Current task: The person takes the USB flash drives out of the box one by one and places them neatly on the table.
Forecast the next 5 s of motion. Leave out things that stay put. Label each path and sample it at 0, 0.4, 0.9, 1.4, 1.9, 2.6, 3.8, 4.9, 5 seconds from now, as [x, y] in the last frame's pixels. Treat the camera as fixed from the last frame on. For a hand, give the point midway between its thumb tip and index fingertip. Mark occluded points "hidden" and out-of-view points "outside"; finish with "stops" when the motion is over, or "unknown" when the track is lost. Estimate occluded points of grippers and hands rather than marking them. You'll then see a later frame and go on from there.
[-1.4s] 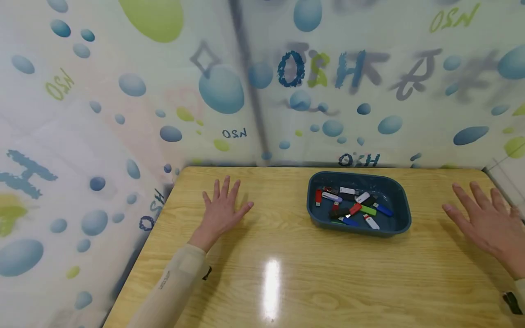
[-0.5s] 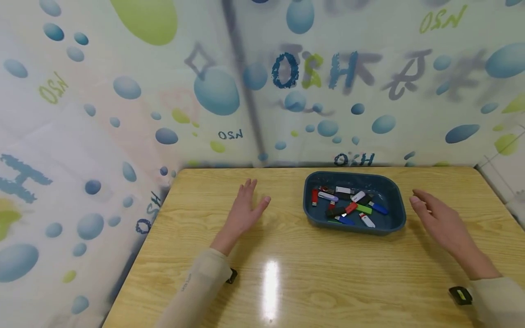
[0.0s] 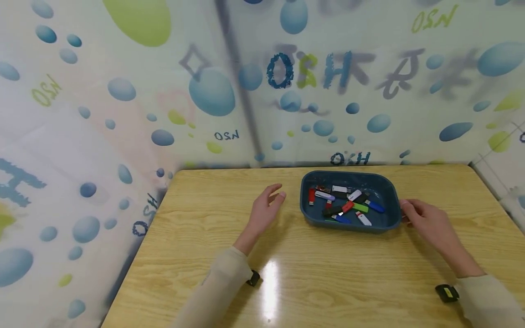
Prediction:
dark blue plastic box: [350, 201] [350, 201] [348, 202] [344, 203] [338, 203] [337, 203] [338, 203] [334, 200] [334, 200]
black USB flash drive: [332, 212] [332, 212] [332, 212] [332, 212] [332, 212] [332, 212] [319, 215] [380, 206] [387, 207]
left hand: [279, 189] [294, 198] [297, 206] [293, 213] [287, 214] [288, 213] [287, 204] stops
right hand: [397, 203] [392, 206] [390, 205] [385, 204] [378, 197] [323, 214] [313, 215] [376, 208] [383, 210]

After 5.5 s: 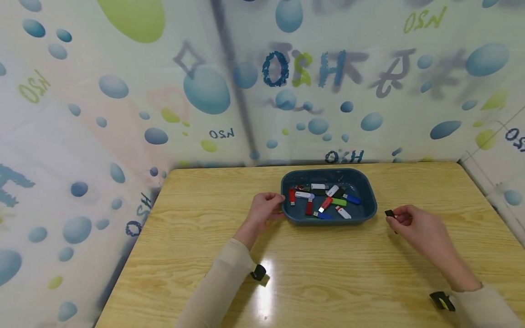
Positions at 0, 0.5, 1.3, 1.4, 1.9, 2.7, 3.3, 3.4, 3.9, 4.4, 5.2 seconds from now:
black USB flash drive: [391, 216] [385, 227] [385, 232] stops
white and red USB flash drive: [344, 212] [344, 212] [344, 212] [344, 212] [344, 212] [344, 212] [342, 211] [342, 211] [341, 209] [341, 208] [343, 200]
right hand: [387, 219] [383, 230] [380, 232] [379, 231] [387, 215] [350, 201] [336, 207] [336, 209] [338, 214] [337, 213] [339, 203]

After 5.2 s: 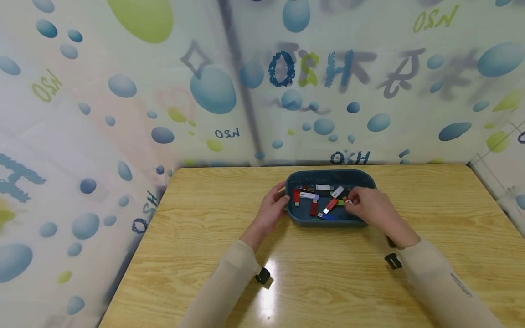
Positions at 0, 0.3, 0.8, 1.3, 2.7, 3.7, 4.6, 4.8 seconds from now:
white and red USB flash drive: [349, 201] [353, 200] [365, 197] [383, 199] [409, 225] [404, 231] stops
right hand: [344, 204] [348, 203] [360, 201] [377, 202] [406, 227] [401, 236] [389, 206] [363, 206]

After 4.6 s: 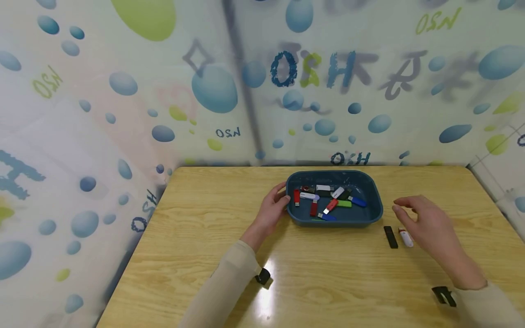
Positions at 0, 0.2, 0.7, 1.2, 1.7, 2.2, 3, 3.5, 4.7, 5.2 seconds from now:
blue USB flash drive: [328, 217] [328, 217] [328, 217] [328, 217] [326, 216] [325, 211] [325, 209] [327, 205] [381, 197] [404, 205]
right hand: [389, 207] [363, 206] [332, 207] [320, 211] [319, 217] [317, 211] [319, 210] [322, 206] [374, 199] [397, 208]

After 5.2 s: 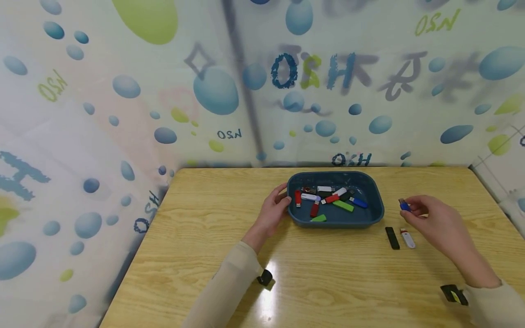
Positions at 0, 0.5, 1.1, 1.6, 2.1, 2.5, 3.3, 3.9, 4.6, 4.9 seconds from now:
blue USB flash drive: [405, 206] [418, 220] [422, 232] [421, 235] stops
right hand: [398, 209] [413, 222] [418, 234] [417, 238] [418, 231] [382, 215] [316, 213] [307, 221] [310, 217] [310, 216]

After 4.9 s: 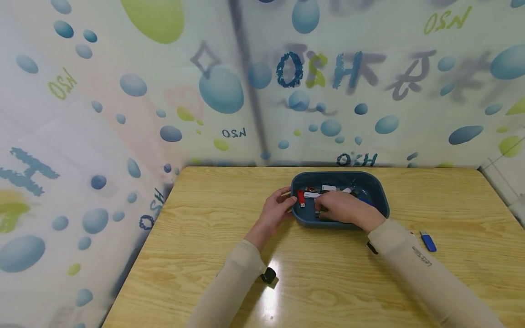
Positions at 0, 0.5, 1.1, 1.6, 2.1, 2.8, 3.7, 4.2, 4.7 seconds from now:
green USB flash drive: [322, 215] [330, 209] [355, 205] [390, 211] [421, 220] [448, 238] [444, 240] stops
right hand: [314, 216] [323, 208] [349, 206] [382, 207] [411, 215] [444, 229] [441, 234] [442, 235] [433, 216]

